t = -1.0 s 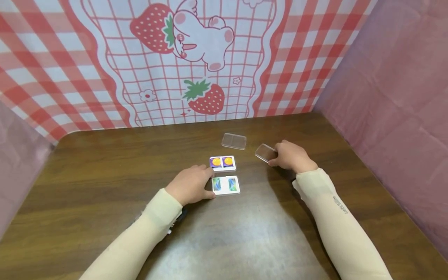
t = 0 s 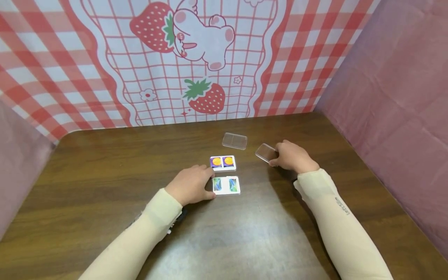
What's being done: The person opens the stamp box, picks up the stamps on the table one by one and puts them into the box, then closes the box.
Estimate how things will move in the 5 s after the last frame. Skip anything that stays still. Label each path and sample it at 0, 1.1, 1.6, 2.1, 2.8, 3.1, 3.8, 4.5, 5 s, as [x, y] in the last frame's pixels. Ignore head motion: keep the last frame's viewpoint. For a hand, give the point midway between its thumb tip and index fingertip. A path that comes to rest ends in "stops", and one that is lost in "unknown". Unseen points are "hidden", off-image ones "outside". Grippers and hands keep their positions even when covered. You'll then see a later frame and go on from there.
clear plastic lid: [267, 153] [266, 153] [262, 151] [230, 172] [226, 182] stops
left hand: [219, 187] [219, 186] [219, 186] [220, 186] [219, 184] [221, 186] [220, 187] [226, 185] [228, 185]
right hand: [276, 160] [276, 160] [272, 155] [240, 175] [236, 185] [236, 185] [241, 177] [253, 162] [254, 164]

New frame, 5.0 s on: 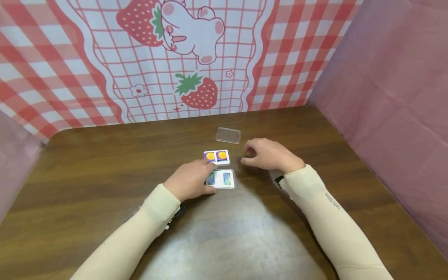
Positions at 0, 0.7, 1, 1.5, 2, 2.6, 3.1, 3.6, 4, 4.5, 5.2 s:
clear plastic lid: [221, 179] [207, 178] [195, 176] [186, 169] [181, 160] [176, 157] stops
box with blue-green stamps: [221, 180] [206, 178] [195, 177] [185, 170] [181, 161] [176, 158] stops
box with orange-purple stamps: [216, 157] [216, 157] [216, 157] [216, 157] [216, 157] [216, 157] [216, 157] [216, 158] [216, 158] [218, 167] [219, 176]
left hand: [221, 179] [209, 179] [198, 177] [187, 169] [181, 161] [203, 155] [208, 159] [211, 158] [212, 159] [213, 169] [213, 178]

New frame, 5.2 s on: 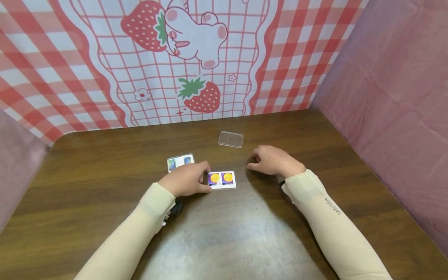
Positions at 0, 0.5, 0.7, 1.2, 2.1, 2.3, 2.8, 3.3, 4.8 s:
clear plastic lid: [231, 139] [231, 139] [231, 139] [231, 139] [230, 139] [230, 140] [236, 145] [237, 149] [221, 175]
right hand: [254, 164] [254, 163] [254, 163] [254, 151] [239, 141] [239, 142] [245, 148] [248, 152] [233, 178]

